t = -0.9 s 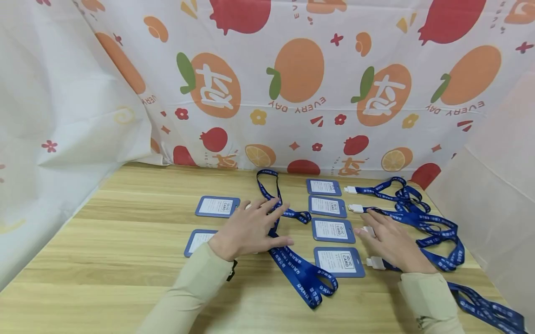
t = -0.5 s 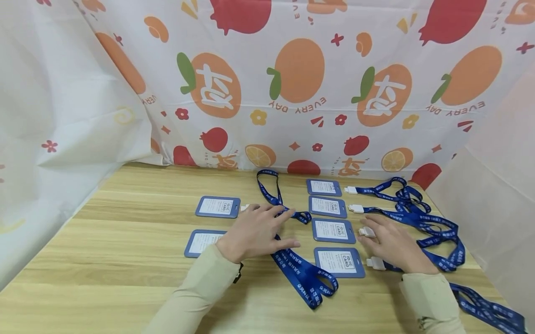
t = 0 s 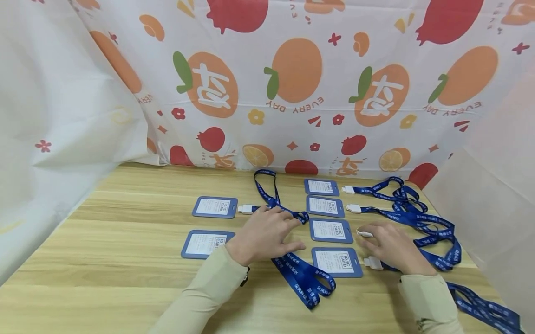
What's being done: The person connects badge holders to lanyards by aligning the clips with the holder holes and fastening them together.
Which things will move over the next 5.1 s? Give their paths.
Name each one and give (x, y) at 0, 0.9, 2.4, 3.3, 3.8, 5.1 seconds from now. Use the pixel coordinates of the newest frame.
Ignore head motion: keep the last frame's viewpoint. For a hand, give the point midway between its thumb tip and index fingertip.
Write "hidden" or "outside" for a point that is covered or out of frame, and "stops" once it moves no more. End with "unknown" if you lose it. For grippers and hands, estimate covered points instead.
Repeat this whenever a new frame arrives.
left hand: (289, 236) (302, 241) (311, 252) (316, 258) (314, 264) (310, 268)
right hand: (345, 237) (352, 247) (358, 254) (357, 262) (357, 264) (356, 257)

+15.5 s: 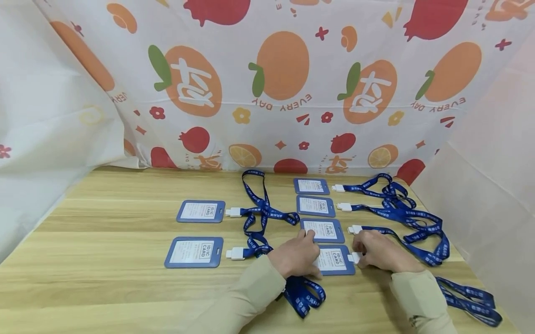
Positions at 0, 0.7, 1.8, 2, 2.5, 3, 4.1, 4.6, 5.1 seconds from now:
left hand: (301, 272) (304, 243) (303, 236) (304, 234) (301, 232) (300, 233) stops
right hand: (344, 260) (342, 241) (341, 232) stops

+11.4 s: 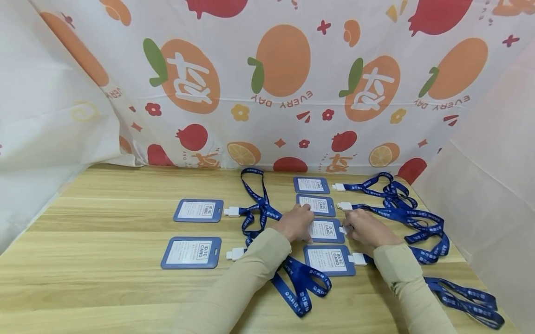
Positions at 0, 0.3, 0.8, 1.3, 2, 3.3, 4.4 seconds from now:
left hand: (299, 233) (300, 233) (300, 233) (300, 233) (300, 233) (304, 220) (300, 207)
right hand: (332, 230) (333, 230) (332, 231) (333, 231) (332, 230) (331, 220) (332, 211)

